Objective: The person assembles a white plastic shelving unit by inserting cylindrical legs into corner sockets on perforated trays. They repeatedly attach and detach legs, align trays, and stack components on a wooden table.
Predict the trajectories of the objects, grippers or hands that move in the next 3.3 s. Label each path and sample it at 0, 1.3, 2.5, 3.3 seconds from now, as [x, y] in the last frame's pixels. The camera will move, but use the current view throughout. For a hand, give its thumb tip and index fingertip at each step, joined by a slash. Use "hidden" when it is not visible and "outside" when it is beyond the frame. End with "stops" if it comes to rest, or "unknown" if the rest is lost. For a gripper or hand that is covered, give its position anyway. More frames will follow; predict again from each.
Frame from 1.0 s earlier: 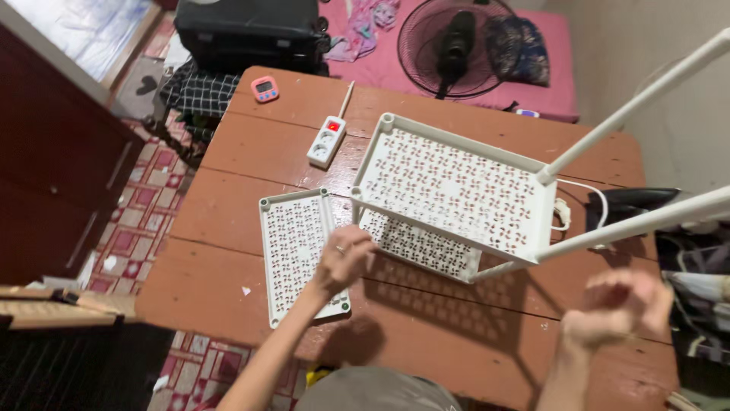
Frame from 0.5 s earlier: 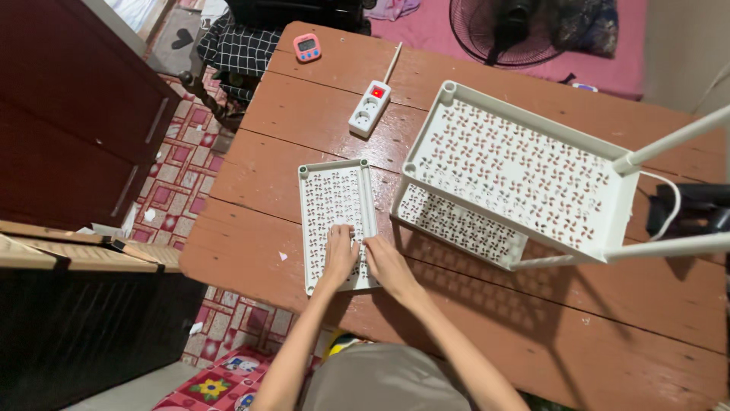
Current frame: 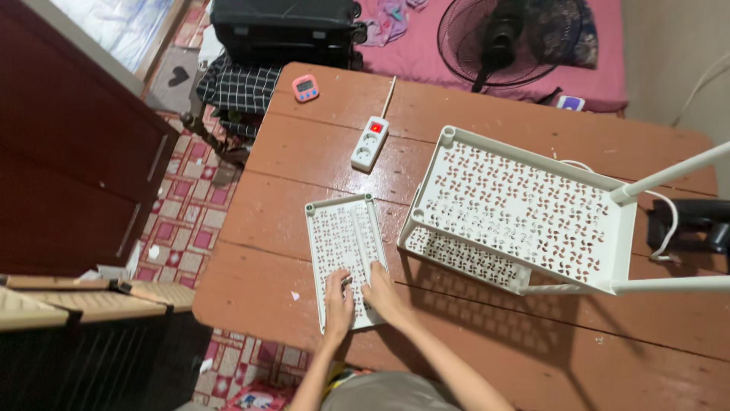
white cylindrical plastic leg: [364, 251] [458, 181] [468, 170] [454, 169]
left hand: [346, 288]/[346, 275] [420, 227]/[418, 202] [376, 257]/[376, 249] [406, 269]/[396, 275]
right hand: [364, 280]/[367, 266] [415, 183]/[423, 215] [433, 169]/[430, 203] [425, 172]/[424, 201]

